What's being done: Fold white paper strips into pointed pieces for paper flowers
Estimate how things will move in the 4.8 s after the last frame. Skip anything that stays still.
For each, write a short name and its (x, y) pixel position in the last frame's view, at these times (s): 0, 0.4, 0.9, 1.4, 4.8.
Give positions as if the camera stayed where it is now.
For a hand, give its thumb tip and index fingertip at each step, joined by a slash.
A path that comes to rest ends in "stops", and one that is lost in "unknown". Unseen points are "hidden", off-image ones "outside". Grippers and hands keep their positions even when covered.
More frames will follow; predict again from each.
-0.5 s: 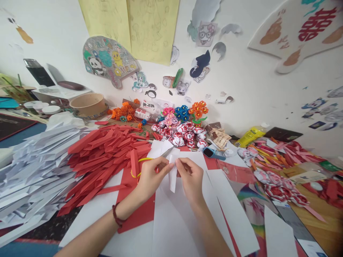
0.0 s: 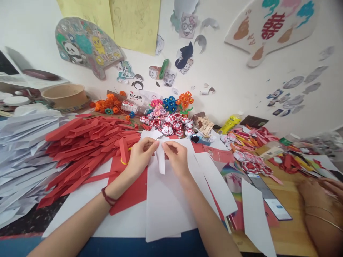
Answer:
small folded white paper: (161, 156) (160, 159) (159, 160) (156, 164) (162, 166)
left hand: (159, 142)/(158, 146) (160, 144)/(158, 147) (160, 144)/(155, 150) (161, 145)/(157, 151) (166, 151)/(161, 161)

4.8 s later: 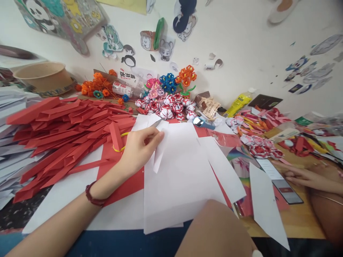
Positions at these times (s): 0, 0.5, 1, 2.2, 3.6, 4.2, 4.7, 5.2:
small folded white paper: (159, 151) (160, 153) (154, 147) (157, 145) (167, 139) (173, 135) stops
left hand: (163, 134)/(158, 146) (164, 135)/(158, 146) (155, 130)/(149, 141) (158, 130)/(150, 142) (165, 138)/(159, 147) (168, 142)/(164, 151) stops

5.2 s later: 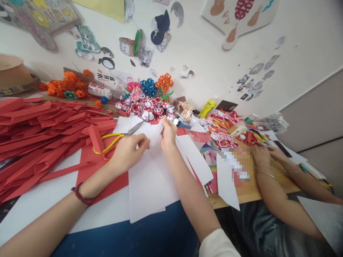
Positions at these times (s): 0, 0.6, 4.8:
small folded white paper: (156, 134) (142, 143) (151, 138)
left hand: (148, 141)/(148, 148) (139, 133)/(137, 141) unknown
right hand: (164, 114)/(161, 123) (136, 123)/(142, 130) (146, 121)/(149, 126)

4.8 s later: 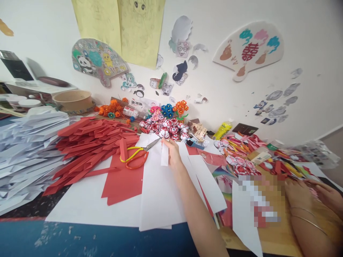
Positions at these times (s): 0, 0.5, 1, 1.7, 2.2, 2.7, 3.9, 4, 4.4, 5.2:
small folded white paper: (165, 153) (164, 154) (162, 156) (157, 149) (156, 154) (154, 168) (158, 173) stops
right hand: (163, 139)/(164, 143) (160, 141)/(162, 144) (159, 140)/(161, 144) (157, 141)/(157, 142) (159, 145)/(157, 145) (161, 159)/(161, 164) (163, 161)/(162, 164) (163, 162)/(160, 163) (162, 161)/(163, 159) (162, 159)/(160, 164)

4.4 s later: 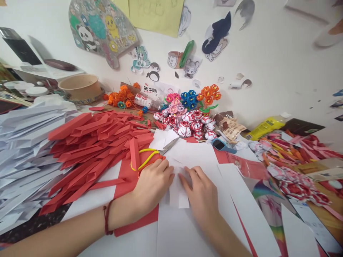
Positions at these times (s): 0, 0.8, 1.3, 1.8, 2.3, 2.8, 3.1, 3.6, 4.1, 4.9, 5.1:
left hand: (172, 173)/(170, 176) (172, 173)/(170, 178) (174, 172)/(177, 173) (172, 172)/(174, 176) (172, 173)/(175, 177) (173, 174)/(174, 177) stops
right hand: (183, 174)/(185, 169) (185, 173)/(181, 177) (186, 175)/(180, 178) (186, 175)/(182, 180) (186, 176)/(181, 179) (186, 178)/(180, 178) (186, 177)/(180, 179) (184, 177)/(181, 179) (185, 179)/(180, 176) stops

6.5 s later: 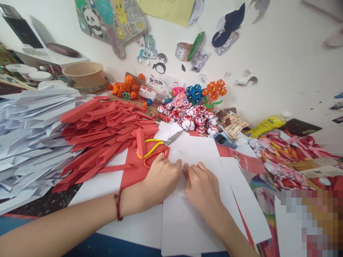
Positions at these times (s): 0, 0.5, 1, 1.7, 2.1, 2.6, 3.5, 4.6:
small folded white paper: (181, 181) (180, 181) (182, 180) (182, 183) (179, 180) (184, 162) (180, 182) (181, 181)
left hand: (173, 170)/(177, 167) (168, 172)/(170, 175) (178, 162)/(172, 162) (185, 165)/(184, 168) (188, 165)/(183, 165) (181, 158)/(177, 155) (177, 162)/(171, 170) (178, 164)/(175, 168)
right hand: (189, 171)/(185, 173) (190, 173)/(190, 182) (187, 166)/(189, 173) (189, 166)/(197, 175) (190, 167)/(195, 172) (191, 167)/(194, 173) (186, 168)/(193, 178) (188, 166)/(186, 170)

